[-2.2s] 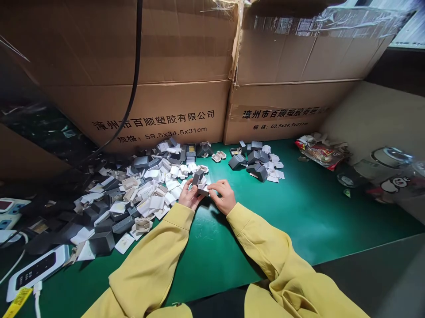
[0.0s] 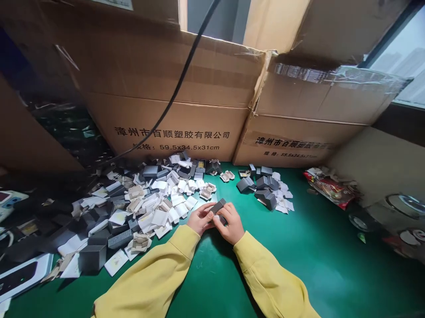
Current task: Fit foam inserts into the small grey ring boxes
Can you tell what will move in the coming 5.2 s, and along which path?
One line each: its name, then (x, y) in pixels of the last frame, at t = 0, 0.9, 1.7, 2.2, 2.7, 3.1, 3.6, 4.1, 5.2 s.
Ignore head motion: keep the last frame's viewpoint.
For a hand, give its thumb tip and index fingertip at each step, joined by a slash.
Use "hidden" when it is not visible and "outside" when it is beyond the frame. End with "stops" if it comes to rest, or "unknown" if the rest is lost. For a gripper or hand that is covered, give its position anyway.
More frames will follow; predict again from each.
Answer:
small grey ring box: (218, 210) (204, 202) (208, 208) (199, 205) (204, 209) (199, 207) (206, 210) (210, 211) (235, 194)
left hand: (214, 212)/(215, 204) (203, 200)/(206, 192) (201, 206)/(208, 198) (202, 205)/(203, 201) (199, 203)/(206, 202) (196, 206)/(195, 197) (207, 218)/(205, 202) (209, 222)/(208, 207) (235, 199)/(233, 187)
right hand: (215, 217)/(213, 217) (208, 208)/(203, 207) (209, 207)/(210, 214) (204, 206)/(206, 214) (204, 203)/(208, 219) (204, 205)/(206, 214) (205, 214)/(205, 212) (207, 215)/(209, 215) (233, 200)/(231, 190)

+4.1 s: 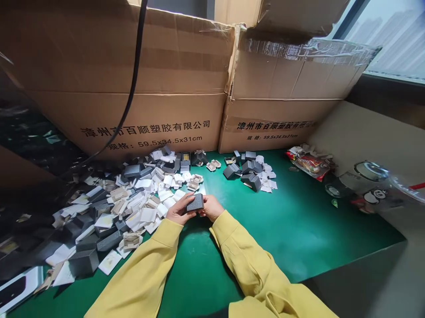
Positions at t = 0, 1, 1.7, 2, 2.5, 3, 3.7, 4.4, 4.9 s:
small grey ring box: (195, 203) (218, 184) (250, 163) hidden hidden hidden hidden hidden hidden
small grey ring box: (198, 158) (198, 158) (198, 158) (198, 158) (198, 158) (198, 158) (198, 158) (202, 163) (184, 198)
left hand: (195, 214)/(194, 199) (218, 189)/(216, 177) (248, 162)/(248, 150) (231, 194)/(230, 182) (198, 223)/(198, 207) (199, 221)/(201, 209) (200, 221)/(201, 210) (192, 213)/(196, 210) (188, 206)/(174, 191)
right hand: (193, 208)/(195, 207) (217, 190)/(215, 181) (255, 161)/(256, 157) (255, 163)/(261, 154) (204, 195)/(203, 186) (208, 189)/(206, 185) (202, 176)/(199, 170) (203, 169)/(207, 162) (191, 204)/(191, 193)

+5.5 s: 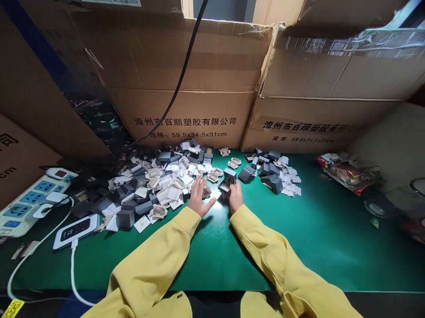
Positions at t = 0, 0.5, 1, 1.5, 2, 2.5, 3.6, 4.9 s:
small grey ring box: (227, 182) (202, 190) (210, 202) (208, 199) (199, 197) (199, 190) (221, 189) (227, 192)
beige-backed inserts: (234, 163) (234, 163) (234, 163) (234, 163) (212, 169) hidden (217, 160) (217, 160)
left hand: (214, 197)/(206, 177) (201, 188)/(200, 183) (210, 192)/(215, 195) (205, 188)/(212, 188) (196, 187)/(207, 190) (191, 184)/(199, 179) (217, 186)/(219, 181) (225, 191)/(226, 183)
right hand: (228, 182)/(228, 179) (211, 188)/(204, 187) (232, 160)/(230, 149) (220, 156)/(221, 155) (211, 163)/(209, 166) (208, 160)/(207, 163) (239, 185)/(242, 186) unknown

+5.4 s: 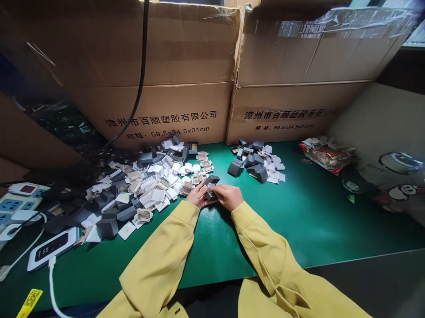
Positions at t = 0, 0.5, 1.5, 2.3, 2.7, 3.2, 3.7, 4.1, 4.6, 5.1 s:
small grey ring box: (211, 187) (214, 188) (213, 190) (153, 180) (138, 185) (162, 185) (165, 185) (165, 184) (194, 189) (200, 184)
white foam insert: (211, 187) hidden hidden (154, 183) (139, 188) (164, 191) (166, 189) (165, 187) (192, 190) (199, 186)
white lid insert with beige backing: hidden hidden hidden hidden hidden hidden (170, 165) (177, 172) (201, 172) (214, 175)
left hand: (208, 186)/(210, 180) (211, 187)/(213, 182) (212, 187)/(214, 182) (147, 180)/(159, 173) (130, 187)/(142, 179) (154, 185)/(163, 177) (158, 186)/(169, 178) (158, 185)/(169, 177) (186, 186)/(194, 182) (194, 182)/(202, 180)
right hand: (214, 191)/(210, 190) (212, 190)/(214, 190) (211, 190)/(214, 189) (181, 200)/(176, 197) (184, 193)/(182, 190) (172, 175)/(171, 176) (170, 175)/(169, 172) (177, 168)/(179, 168) (204, 175)/(206, 170) (217, 178)/(214, 174)

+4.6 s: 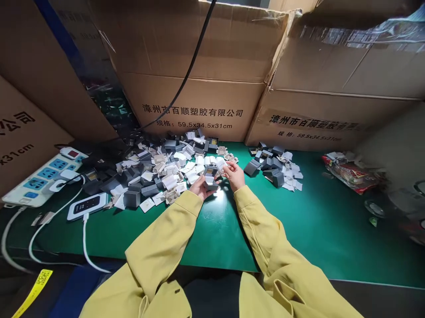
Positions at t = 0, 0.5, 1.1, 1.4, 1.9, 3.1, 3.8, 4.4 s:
small grey ring box: (211, 179) (216, 176) (222, 183) (225, 181) (226, 182) (216, 175) (207, 170) (213, 176)
white foam insert: (209, 180) (215, 178) (221, 182) (223, 182) hidden (214, 177) (205, 173) (211, 176)
white lid insert with beige backing: (220, 164) (232, 170) (227, 175) (227, 176) (230, 177) (227, 174) (224, 172) (225, 177)
left hand: (204, 175)/(211, 173) (211, 172)/(219, 172) (218, 176)/(224, 175) (220, 178)/(223, 175) (220, 178)/(225, 176) (210, 172)/(215, 169) (198, 168)/(210, 165) (205, 170)/(214, 166)
right hand: (223, 167)/(225, 163) (234, 173)/(232, 169) (232, 175)/(228, 174) (232, 176)/(227, 175) (231, 175)/(227, 175) (227, 175)/(226, 170) (227, 170)/(226, 168) (226, 176)/(226, 174)

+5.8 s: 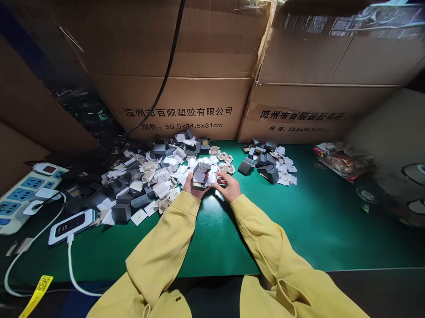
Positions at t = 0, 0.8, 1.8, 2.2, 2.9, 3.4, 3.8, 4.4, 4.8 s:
small grey ring box: (201, 176) (203, 176) (207, 176) (212, 177) (215, 179) (213, 178) (213, 180) (215, 182) (213, 184)
white lid insert with beige backing: (212, 178) (214, 180) (222, 175) (223, 174) (219, 183) (216, 184) (214, 181) (215, 184) (213, 186)
left hand: (192, 173)/(202, 169) (195, 173)/(206, 171) (202, 174)/(206, 170) (211, 181)/(208, 172) (214, 184)/(212, 174) (212, 183)/(210, 174) (209, 179)/(212, 174) (211, 181)/(212, 174) (211, 183)/(212, 175)
right hand: (214, 185)/(215, 173) (218, 186)/(213, 176) (222, 181)/(223, 173) (222, 178)/(221, 172) (217, 188)/(218, 181) (213, 190)/(214, 180) (214, 194)/(215, 186) (214, 196)/(214, 189) (214, 197)/(214, 191)

